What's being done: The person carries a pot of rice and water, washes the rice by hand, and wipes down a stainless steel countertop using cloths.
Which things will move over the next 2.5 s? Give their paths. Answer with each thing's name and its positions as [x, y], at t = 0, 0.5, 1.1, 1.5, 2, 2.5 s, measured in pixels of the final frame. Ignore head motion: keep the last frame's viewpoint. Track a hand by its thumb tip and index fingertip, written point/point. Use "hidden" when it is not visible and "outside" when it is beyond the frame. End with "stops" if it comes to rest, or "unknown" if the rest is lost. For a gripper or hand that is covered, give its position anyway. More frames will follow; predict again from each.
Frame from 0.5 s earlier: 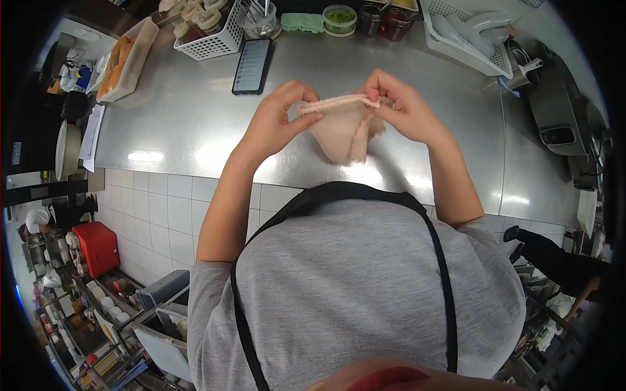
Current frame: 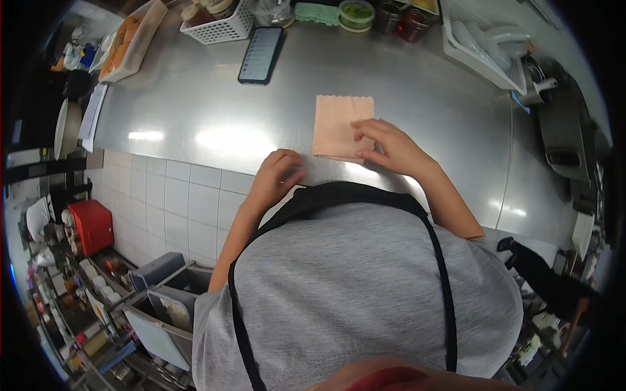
peach cleaning cloth: [343, 127] [238, 107] [170, 102] [167, 106] hidden hidden
left hand: [302, 172]/[299, 165] [244, 225]/[240, 225] [230, 263]/[233, 266] [193, 240]/[195, 242] [165, 241]/[167, 242] [148, 258]/[150, 259]

